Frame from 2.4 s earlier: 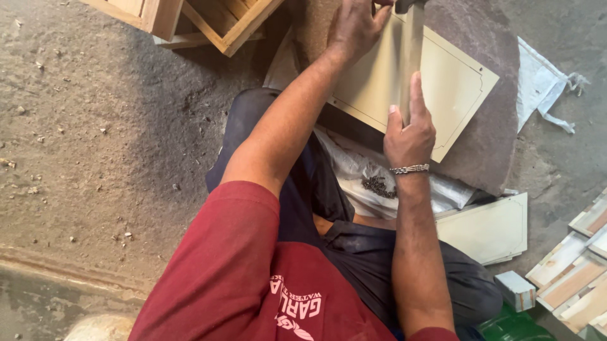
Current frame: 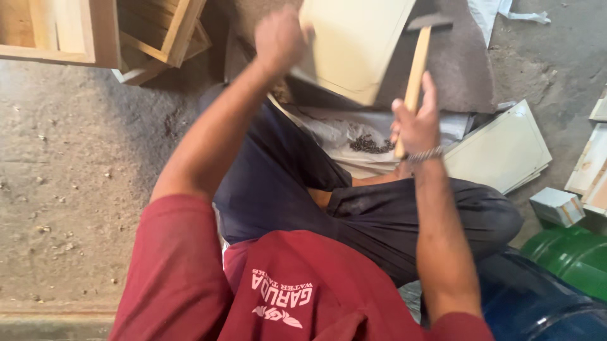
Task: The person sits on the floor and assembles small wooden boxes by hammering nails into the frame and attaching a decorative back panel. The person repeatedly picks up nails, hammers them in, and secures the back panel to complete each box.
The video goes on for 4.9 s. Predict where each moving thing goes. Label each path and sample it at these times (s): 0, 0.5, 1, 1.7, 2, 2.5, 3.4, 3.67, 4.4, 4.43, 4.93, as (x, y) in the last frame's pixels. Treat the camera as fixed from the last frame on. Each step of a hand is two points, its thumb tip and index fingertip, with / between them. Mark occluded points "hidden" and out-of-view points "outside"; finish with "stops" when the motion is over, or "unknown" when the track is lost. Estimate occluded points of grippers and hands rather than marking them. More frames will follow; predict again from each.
wooden-handled hammer: (416, 74) (431, 131) (431, 129) (447, 106) (450, 105) (451, 100) (443, 105) (481, 62) (451, 58) (451, 58) (459, 57)
wooden box with cream panel: (351, 43) (361, 45) (369, 47) stops
right hand: (396, 103)/(427, 74) (406, 147)/(437, 128) (407, 149)/(435, 128) (439, 119)/(452, 102) (441, 115)/(452, 100) (444, 111)/(455, 97) (428, 123)/(441, 107) (440, 111)/(479, 91) (431, 103)/(460, 71) stops

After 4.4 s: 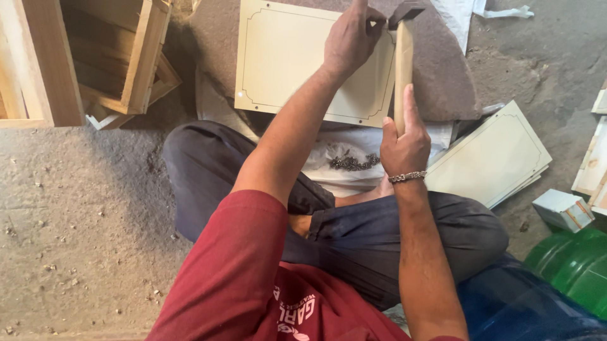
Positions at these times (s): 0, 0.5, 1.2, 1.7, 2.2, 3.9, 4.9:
wooden-handled hammer: (404, 68) (413, 66) (452, 47) (434, 63) (438, 114) (420, 110) (315, 75)
wooden box with cream panel: (317, 63) (317, 63) (317, 63) (317, 63) (317, 63) hidden (295, 58)
right hand: (390, 119)/(415, 82) (393, 120)/(420, 83) (411, 106)/(444, 78) (400, 118)/(424, 89) (409, 144)/(441, 120) (403, 128)/(425, 106) (312, 133)/(325, 93)

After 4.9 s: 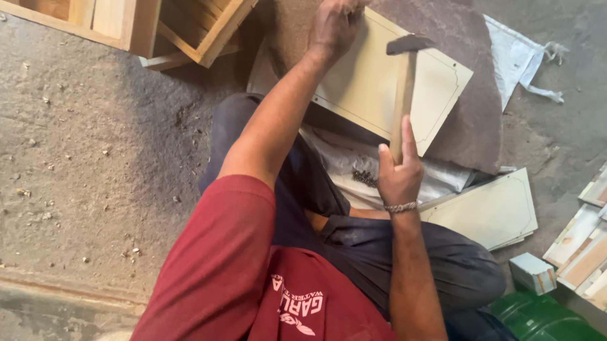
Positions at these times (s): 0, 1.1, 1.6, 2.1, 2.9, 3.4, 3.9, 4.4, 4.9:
wooden-handled hammer: (404, 97) (390, 35) (433, 28) (377, 37) (469, 149) (460, 148) stops
wooden box with cream panel: (387, 81) (387, 81) (387, 81) (387, 81) (393, 84) (402, 89) (444, 119) (587, 115) hidden
left hand: (364, 3)/(359, 6) (361, 7)/outside (350, 10)/(350, 10) (346, 18)/(346, 17) (327, 10)/outside (320, 61)/(317, 42) (323, 52)/(327, 50) (298, 122)/(290, 112) (271, 113)/(264, 109)
right hand: (384, 145)/(412, 115) (376, 102)/(396, 61) (407, 93)/(436, 58) (369, 100)/(385, 66) (442, 163)/(470, 151) (411, 117)/(436, 112) (468, 134)/(450, 128) outside/(590, 126) unknown

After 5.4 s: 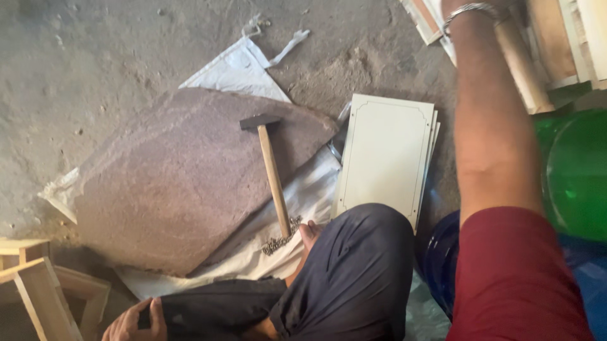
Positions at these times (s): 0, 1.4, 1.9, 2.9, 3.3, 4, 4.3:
wooden-handled hammer: (271, 170) (270, 127) (256, 132) (249, 134) (252, 130) (256, 135) (235, 159)
open wooden box frame: hidden outside (60, 228) (163, 172) (161, 173) (150, 174) (159, 215)
left hand: (155, 295)/(146, 299) (28, 293)/(7, 297) (114, 270)/(101, 269) (182, 225)/(175, 220) (152, 183)/(134, 182) (110, 179)/(93, 166) (142, 230)/(120, 212)
right hand: outside (271, 169)/(285, 136) (265, 160)/(268, 156) (251, 157)/(257, 148) (251, 150)/(259, 142) (255, 152)/(258, 148) (246, 196)/(258, 179)

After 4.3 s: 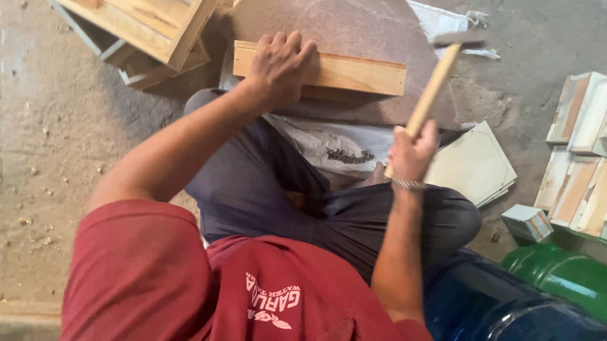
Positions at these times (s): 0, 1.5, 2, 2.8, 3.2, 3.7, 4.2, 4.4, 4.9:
wooden-handled hammer: (429, 95) (343, 75) (408, 71) (420, 104) stops
open wooden box frame: (321, 74) (361, 61) (371, 62) (313, 73) (313, 74) (323, 82) stops
cream decorative panel: (469, 166) (469, 166) (469, 166) (469, 166) (441, 183) (475, 203) (459, 101) (350, 91) (334, 88)
left hand: (294, 71)/(306, 43) (295, 76)/(288, 53) (295, 77)/(294, 51) (275, 80)/(269, 46) (306, 131)/(315, 116) (304, 134)/(310, 130) (281, 63)/(277, 59) (256, 56)/(258, 57) (257, 65)/(255, 58)
right hand: (399, 123)/(412, 122) (310, 155)/(337, 125) (372, 135)/(406, 107) (459, 148)/(465, 160) (430, 207)/(456, 226) (494, 222)/(507, 230) (446, 139)/(455, 128) (348, 127)/(359, 128) (361, 123)/(357, 130)

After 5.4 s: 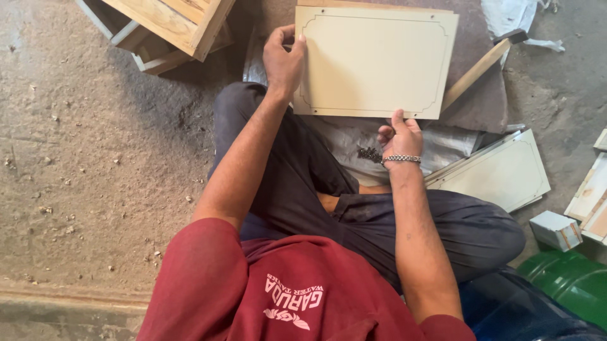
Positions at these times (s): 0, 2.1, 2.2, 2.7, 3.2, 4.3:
wooden-handled hammer: (477, 70) (477, 70) (477, 70) (477, 70) (477, 70) (458, 103)
cream decorative panel: (374, 63) (357, 62) (357, 60) (348, 50) (347, 72) (339, 55)
left hand: (301, 32)/(299, 25) outside/(296, 8) outside/(296, 9) (298, 30)/(298, 29) (311, 30)/(301, 22) (363, 156)/(363, 152)
right hand: (401, 107)/(396, 117) (406, 118)/(423, 96) (405, 120)/(426, 97) (413, 98)/(430, 91) (421, 104)/(431, 95) (431, 112)/(455, 109)

